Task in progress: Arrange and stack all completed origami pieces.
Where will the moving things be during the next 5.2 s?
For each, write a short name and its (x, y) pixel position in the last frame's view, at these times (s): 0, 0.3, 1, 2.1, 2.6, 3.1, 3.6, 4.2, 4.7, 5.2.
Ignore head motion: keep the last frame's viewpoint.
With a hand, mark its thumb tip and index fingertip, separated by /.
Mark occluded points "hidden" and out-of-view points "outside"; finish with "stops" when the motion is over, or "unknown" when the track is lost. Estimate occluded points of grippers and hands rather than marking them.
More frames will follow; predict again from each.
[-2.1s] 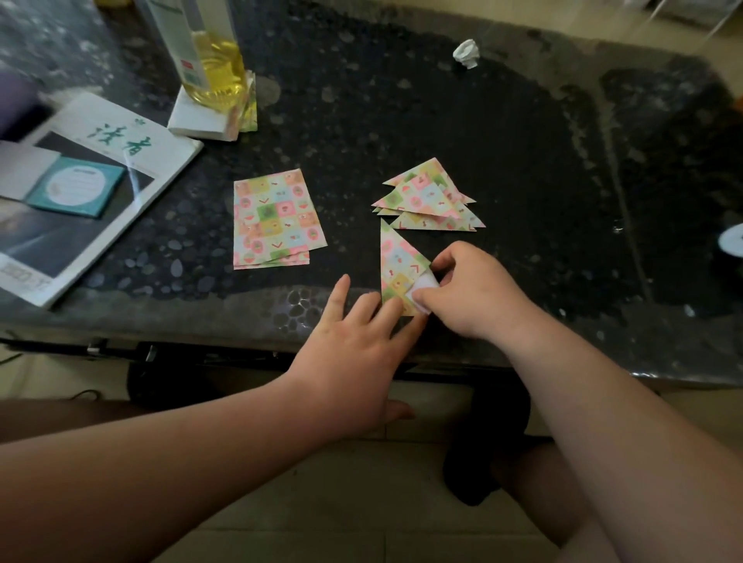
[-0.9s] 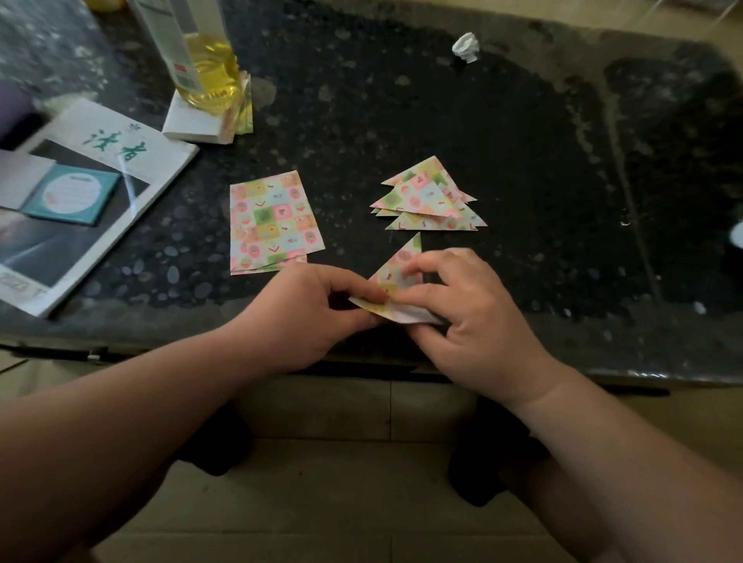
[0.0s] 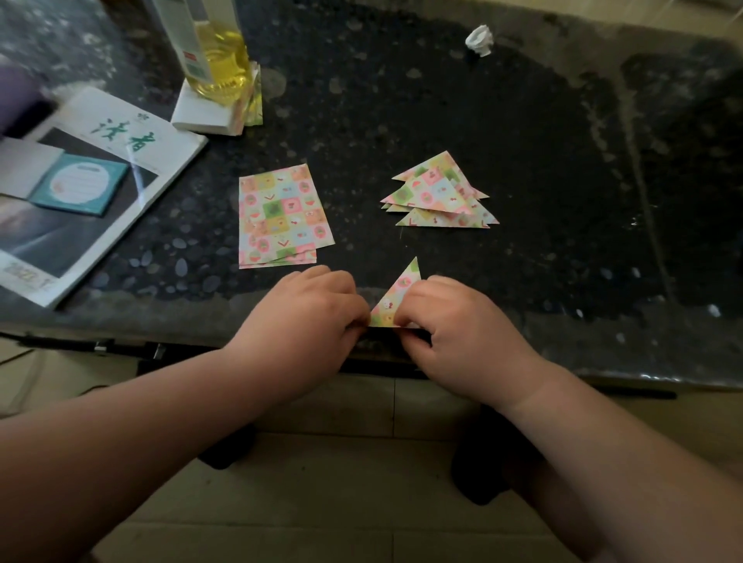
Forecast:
patterned origami paper triangle: (397, 300) (395, 291) (386, 293) (390, 288) (393, 285) stops
left hand: (357, 319)/(361, 326) (361, 304)/(360, 308) (373, 328)/(370, 297) (365, 293)/(350, 308) (405, 400)/(381, 302) (411, 397)/(387, 297) (415, 392)/(393, 291) (414, 391)/(392, 292) (422, 393)/(395, 293) (420, 395)/(392, 296)
right hand: (407, 328)/(407, 331) (409, 321)/(400, 318) (374, 323)/(370, 311) (389, 285)/(394, 259) (388, 276)/(391, 259) (386, 274)/(393, 256) (397, 292)/(440, 284) (409, 288)/(416, 306) stops

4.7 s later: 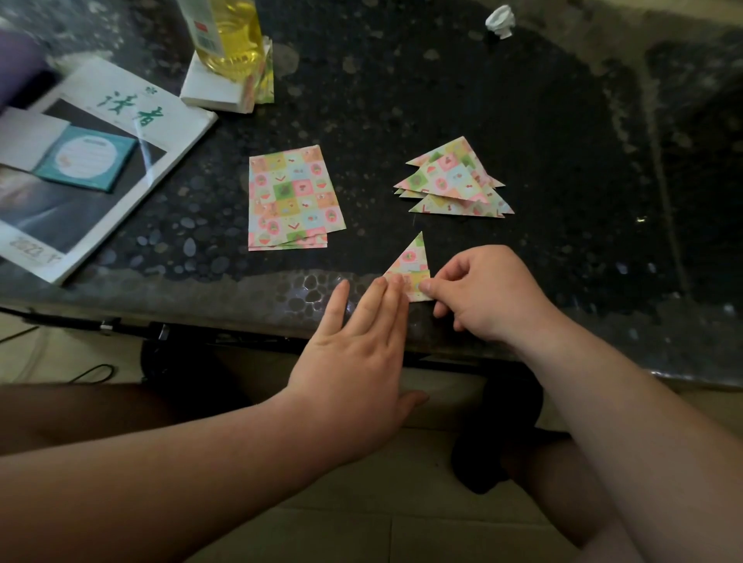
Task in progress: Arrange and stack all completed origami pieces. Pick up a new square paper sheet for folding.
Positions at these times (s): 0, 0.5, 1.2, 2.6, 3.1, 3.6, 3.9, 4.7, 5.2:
patterned origami paper triangle: (411, 272) (410, 272) (410, 266) (403, 276) (395, 287) (415, 258) (400, 216) (402, 209) (400, 199)
left hand: (432, 381)/(407, 279) (429, 384)/(404, 283) (437, 383)/(428, 276) (387, 398)/(388, 284) (382, 318)/(368, 262) (389, 270)/(399, 264) (373, 236)/(354, 221) (366, 192)/(387, 203) (381, 215)/(381, 223)
right hand: (420, 275)/(427, 293) (419, 276)/(428, 290) (414, 271)/(434, 285) (397, 282)/(418, 269) (383, 306)/(403, 271) (418, 284)/(409, 281) (412, 264)/(406, 245) (420, 231)/(434, 161) (398, 277)/(380, 230)

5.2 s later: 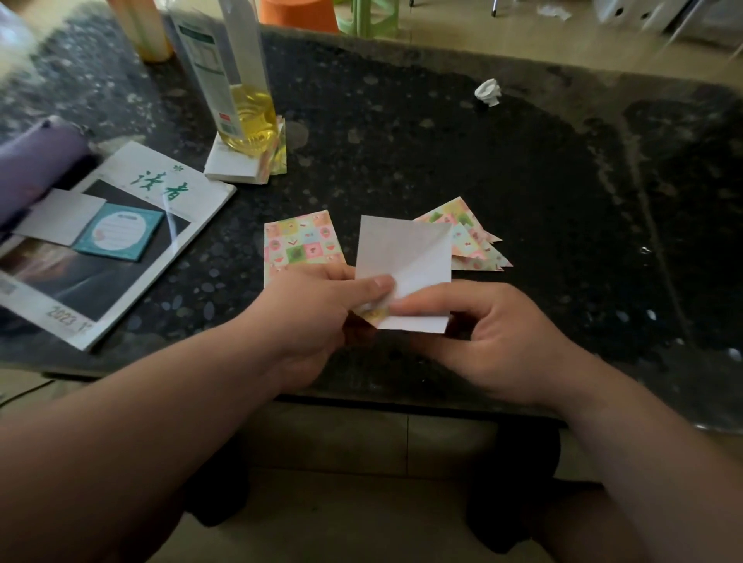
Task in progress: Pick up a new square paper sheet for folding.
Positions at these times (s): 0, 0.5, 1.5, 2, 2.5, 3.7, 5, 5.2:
patterned origami paper triangle: (404, 269) (425, 253) (414, 255) (438, 262) (439, 269) (424, 273) (407, 263) (405, 265)
left hand: (387, 282)/(387, 287) (379, 289)/(379, 279) (399, 290)/(398, 278) (417, 288)/(400, 287) (408, 289)/(396, 280) (399, 340)/(400, 315) (407, 256)/(421, 311) (393, 242)/(411, 286)
right hand: (405, 344)/(386, 304) (431, 271)/(427, 267) (417, 272)/(441, 246) (417, 274)/(440, 246) (447, 269)/(436, 251) (438, 270)/(426, 271) (398, 292)/(395, 326) (396, 295)/(408, 328)

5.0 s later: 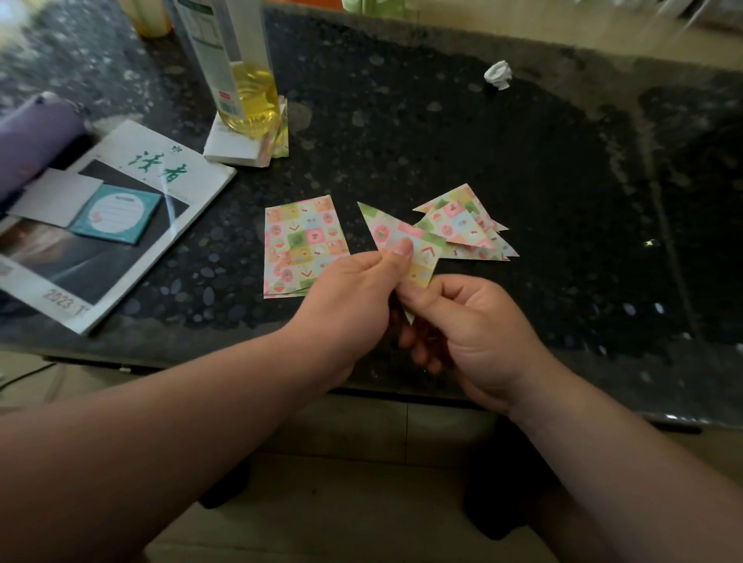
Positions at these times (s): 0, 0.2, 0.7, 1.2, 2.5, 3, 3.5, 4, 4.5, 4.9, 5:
patterned origami paper triangle: (412, 250) (410, 251) (412, 269) (412, 269) (395, 301) (382, 291) (392, 296) (398, 296) (422, 346) (408, 365) (406, 362)
left hand: (412, 242)/(426, 299) (398, 228)/(416, 274) (332, 156)/(338, 211) (379, 269)/(384, 249) (421, 336)/(410, 297) (397, 323)/(381, 273) (411, 332)/(397, 280) (420, 338)/(407, 278) (400, 321)/(385, 271) (435, 325)/(437, 331) (434, 321)/(435, 330)
right hand: (402, 279)/(398, 314) (401, 283)/(412, 317) (420, 305)/(448, 334) (445, 308)/(447, 311) (429, 332)/(433, 335) (492, 291)/(491, 301) (451, 319)/(452, 331) (416, 322)/(425, 335) (456, 346)/(482, 363) (433, 333)/(442, 354) (436, 326)/(439, 351)

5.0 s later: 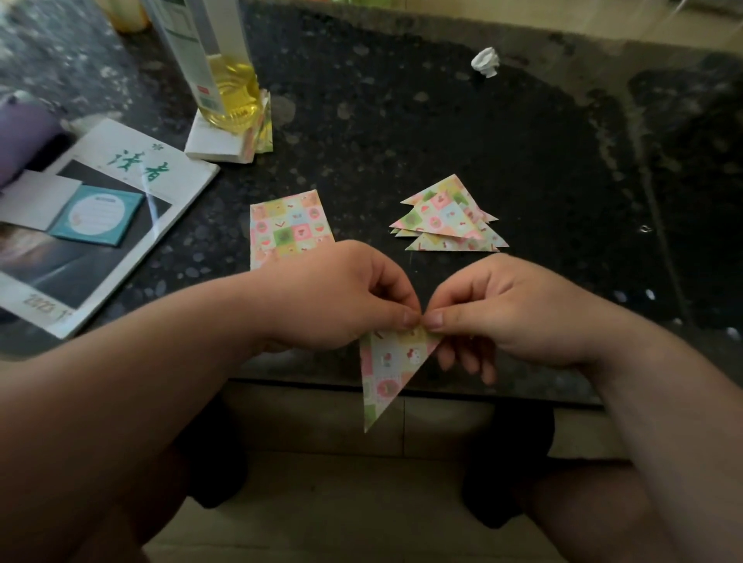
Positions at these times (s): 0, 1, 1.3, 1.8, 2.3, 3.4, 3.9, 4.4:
patterned origami paper triangle: (394, 358) (403, 334) (429, 289) (399, 253) (397, 246) (445, 212) stops
patterned square paper sheet: (289, 223) (289, 223) (289, 223) (289, 223) (289, 223) (254, 236) (261, 232) (430, 274)
left hand: (420, 315)/(421, 324) (399, 301)/(401, 311) (343, 262)/(343, 273) (398, 257)/(397, 270) (365, 237)/(359, 256) (282, 266)/(269, 239) (278, 231)/(243, 193) (397, 261)/(392, 251)
right hand: (423, 320)/(426, 345) (428, 298)/(435, 317) (464, 263)/(474, 284) (410, 280)/(422, 280) (447, 245)/(448, 256) (307, 221)/(310, 216) (318, 229)/(318, 223) (441, 279)/(444, 278)

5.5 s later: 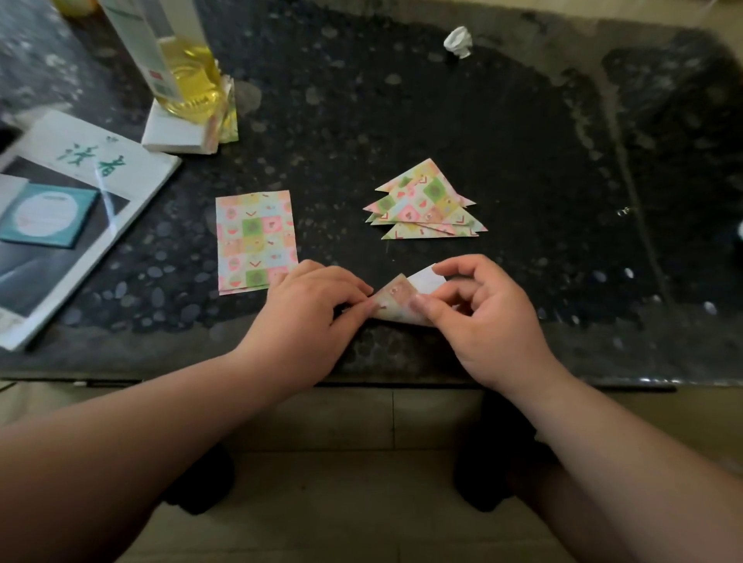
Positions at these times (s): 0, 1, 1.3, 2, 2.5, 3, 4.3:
patterned square paper sheet: (406, 297) (407, 295) (400, 295) stops
left hand: (375, 297)/(378, 300) (417, 404)/(391, 321) (413, 408)/(392, 317) (410, 409)/(395, 318) (415, 407)/(400, 315) (416, 408)/(400, 314) (434, 403)/(413, 303)
right hand: (414, 296)/(434, 269) (419, 298)/(428, 277) (413, 294)/(422, 276) stops

